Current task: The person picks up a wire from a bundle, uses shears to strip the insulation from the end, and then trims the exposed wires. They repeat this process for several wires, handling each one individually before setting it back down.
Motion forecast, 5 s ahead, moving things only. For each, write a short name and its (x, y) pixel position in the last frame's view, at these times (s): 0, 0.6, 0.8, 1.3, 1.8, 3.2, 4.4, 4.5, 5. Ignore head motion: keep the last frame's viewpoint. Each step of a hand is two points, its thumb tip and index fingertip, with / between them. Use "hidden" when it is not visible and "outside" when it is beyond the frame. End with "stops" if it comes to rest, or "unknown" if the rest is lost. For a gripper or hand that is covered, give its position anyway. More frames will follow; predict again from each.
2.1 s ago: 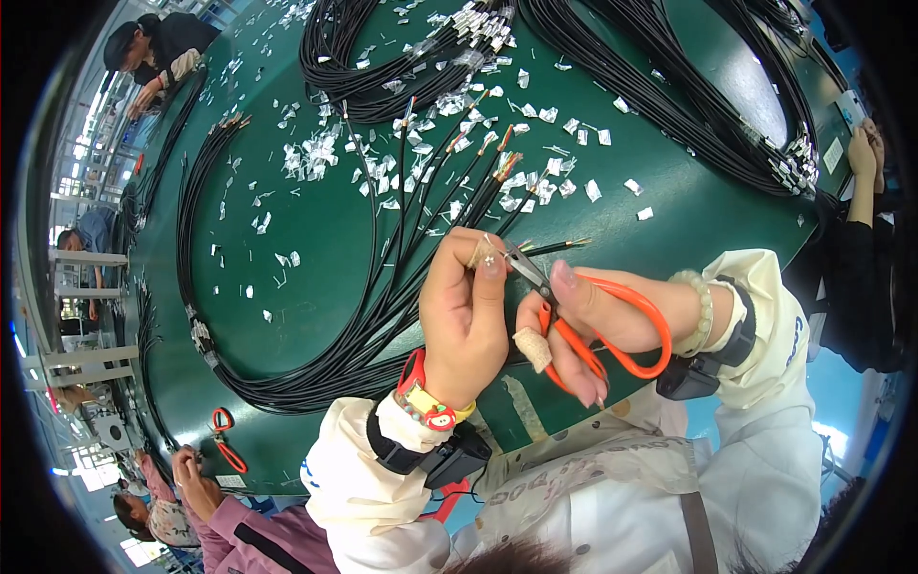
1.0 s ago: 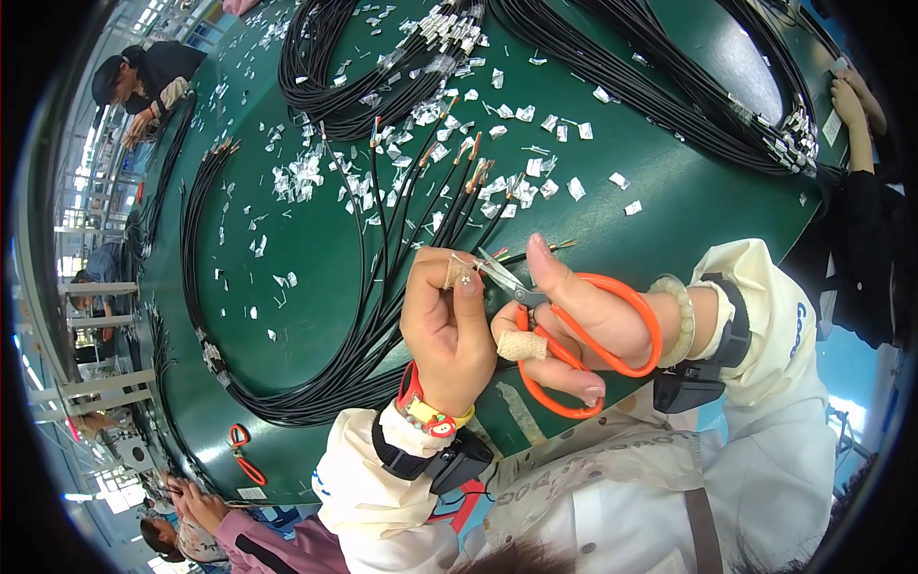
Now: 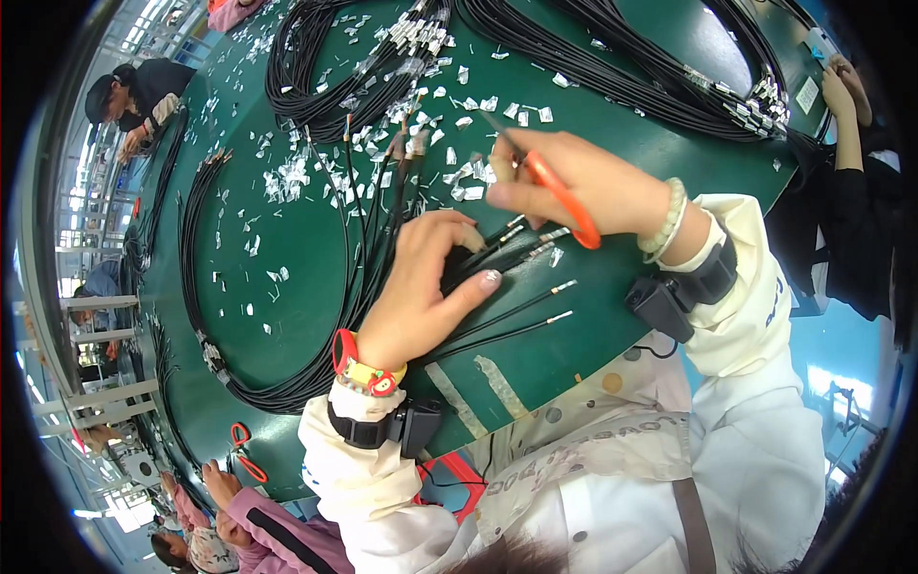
orange-handled shears: (542, 175) (541, 202) (559, 212) (576, 210) (578, 194) (521, 244) (510, 216) (514, 200) (531, 226)
black cable: (485, 251) (490, 234) (486, 250) (502, 249) (474, 246) (432, 245) (432, 230) (437, 233) (461, 247)
left hand: (483, 263)/(478, 246) (490, 245)/(490, 251) (490, 255)/(502, 267) (492, 252)/(497, 245) (463, 242)/(490, 268) (413, 242)/(440, 272) (420, 234)/(444, 252) unknown
right hand: (496, 203)/(519, 179) (495, 216)/(514, 187) (497, 233)/(519, 198) (516, 229)/(544, 195) (503, 217)/(531, 185) (486, 279)/(509, 223) (505, 188)/(478, 146) (507, 178)/(478, 139) (524, 209)/(491, 171)

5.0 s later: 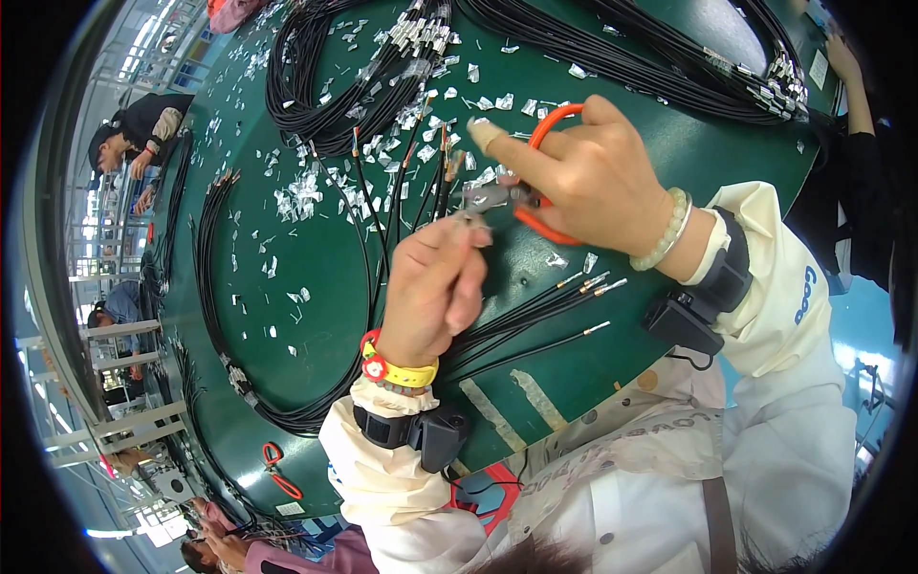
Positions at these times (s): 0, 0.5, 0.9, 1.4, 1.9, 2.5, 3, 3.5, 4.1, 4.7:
orange-handled shears: (531, 192) (526, 182) (550, 151) (534, 151) (549, 137) (541, 132) (521, 144) (541, 142) (550, 129) (568, 125)
black cable: (465, 221) (492, 201) (508, 188) (462, 173) (484, 180) (506, 203) (458, 195) (473, 203) (465, 195) (485, 190)
left hand: (456, 222)/(486, 238) (480, 200)/(499, 215) (499, 189)/(497, 187) (462, 178)/(454, 190) (484, 197)/(479, 209) (496, 208)/(498, 202) (448, 200)/(467, 211) (471, 208)/(474, 201) (463, 206)/(460, 202) (494, 207)/(480, 201)
right hand: (523, 177)/(484, 142) (515, 183)/(514, 185) (511, 174)/(535, 152) (477, 159)/(525, 136) (478, 156)/(526, 121) (502, 181)/(526, 132) (471, 176)/(507, 139) (486, 163)/(521, 124) (488, 168)/(519, 129) (500, 159)/(532, 119)

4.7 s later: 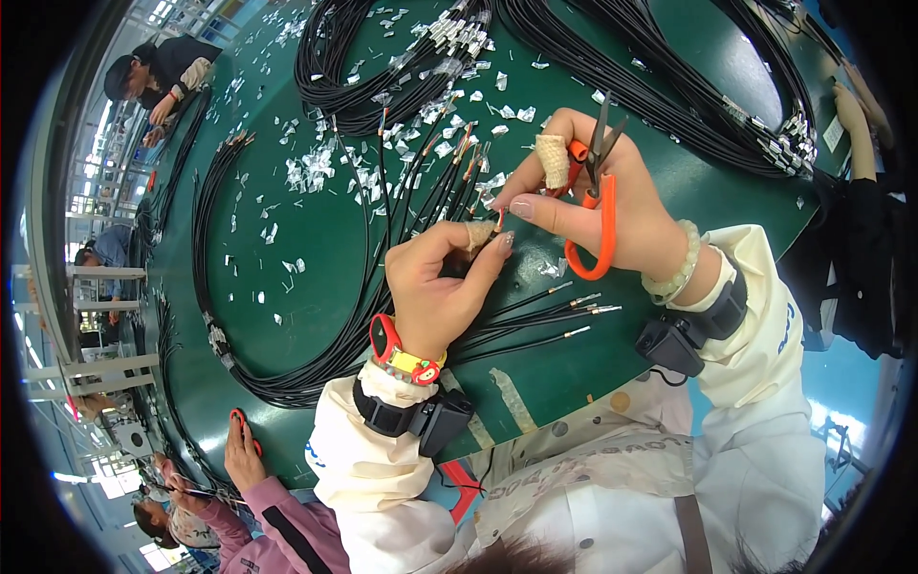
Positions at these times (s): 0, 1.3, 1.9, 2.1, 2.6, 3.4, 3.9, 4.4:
orange-handled shears: (595, 189) (618, 200) (557, 271) (560, 268) (562, 229) (591, 156) (589, 231) (604, 206)
black cable: (498, 230) (463, 220) (485, 228) (496, 231) (464, 211) hidden hidden hidden
left hand: (502, 243)/(489, 234) (452, 212)/(460, 214) (477, 231)/(481, 227) (492, 234)/(490, 230) (459, 221)/(461, 216) (511, 278)/(508, 252) (527, 280)/(524, 273) (497, 270)/(516, 277)
right hand: (521, 207)/(562, 175) (590, 174)/(542, 180) (525, 258)/(549, 319) (528, 240)/(544, 315) (554, 149)/(519, 248) (538, 130)/(553, 134) (520, 238)/(556, 206) (527, 242)/(560, 205)

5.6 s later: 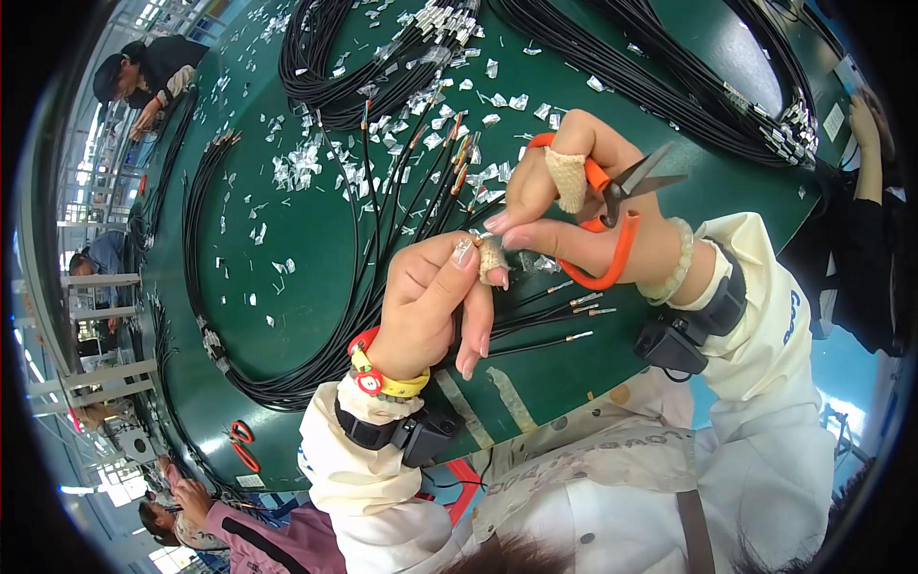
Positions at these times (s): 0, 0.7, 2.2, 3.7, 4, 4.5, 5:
orange-handled shears: (605, 204) (631, 185) (534, 278) (542, 238) (557, 227) (561, 196) (578, 195)
black cable: (478, 243) (490, 211) (491, 238) (501, 237) (497, 237) (499, 251) (478, 213)
left hand: (462, 248)/(500, 276) (487, 224)/(488, 205) (471, 233)/(468, 219) (478, 245)/(474, 240) (481, 244)/(479, 240) (477, 250)/(481, 245) (469, 219)/(471, 217)
right hand: (513, 241)/(570, 193) (528, 221)/(593, 166) (489, 330)/(521, 258) (493, 259)/(510, 174) (507, 238)/(562, 202) (508, 246)/(548, 200) (509, 209)/(569, 189)

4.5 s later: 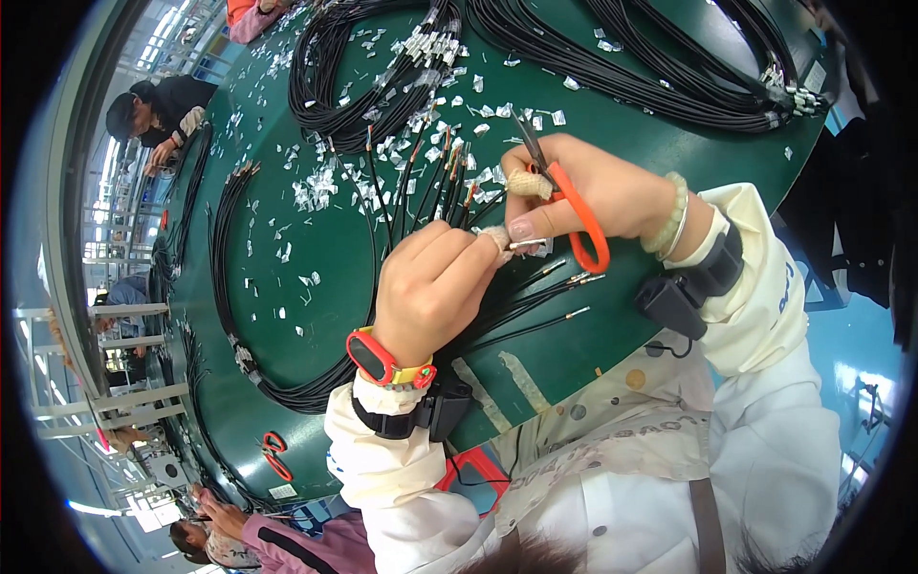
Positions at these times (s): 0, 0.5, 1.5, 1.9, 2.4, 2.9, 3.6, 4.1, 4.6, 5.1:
orange-handled shears: (559, 189) (577, 188) (595, 188) (606, 198) (600, 204) (612, 188) (605, 203) (603, 203) (595, 208) (625, 164)
black cable: (509, 247) (489, 217) (532, 232) (534, 227) (522, 238) (529, 237) (524, 235) (529, 228) (537, 233) (536, 233)
left hand: (490, 249)/(493, 243) (481, 223)/(483, 221) (528, 235)/(526, 220) (530, 232)/(522, 222) (517, 242)/(517, 229) (530, 243)/(518, 237) (518, 245)/(514, 235) (532, 242)/(519, 239) (537, 239)/(527, 234) (533, 233)/(525, 234)
right hand: (515, 240)/(549, 195) (515, 208)/(567, 183) (544, 183)/(590, 165) (547, 219)/(594, 188) (543, 225)/(587, 195) (549, 203)/(597, 179) (549, 223)/(588, 192) (553, 217)/(598, 198) (554, 225)/(595, 213) (576, 155)/(592, 150)

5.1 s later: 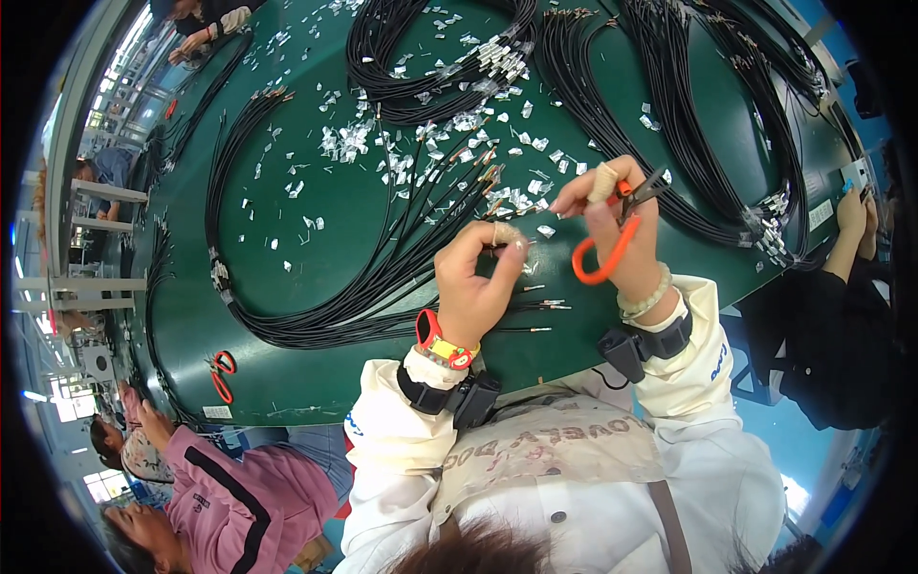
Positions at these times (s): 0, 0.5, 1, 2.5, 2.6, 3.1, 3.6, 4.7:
orange-handled shears: (620, 218) (561, 276) (543, 286) (552, 275) (552, 275) (545, 275) (546, 274) (557, 278)
black cable: (522, 241) (491, 234) (492, 240) (499, 232) (499, 232) (495, 228) (498, 229) (499, 239)
left hand: (519, 241)/(512, 239) (485, 228)/(481, 229) (485, 235)/(485, 236) (489, 227)/(490, 228) (489, 226)/(490, 229) (489, 226)/(489, 227) (490, 230)/(490, 233) (495, 241)/(494, 241)
right hand: (584, 197)/(598, 195) (546, 266)/(533, 300) (521, 269)/(525, 318) (527, 263)/(533, 312) (529, 262)/(531, 311) (537, 243)/(534, 312) (543, 220)/(523, 305) (567, 210)/(540, 303)

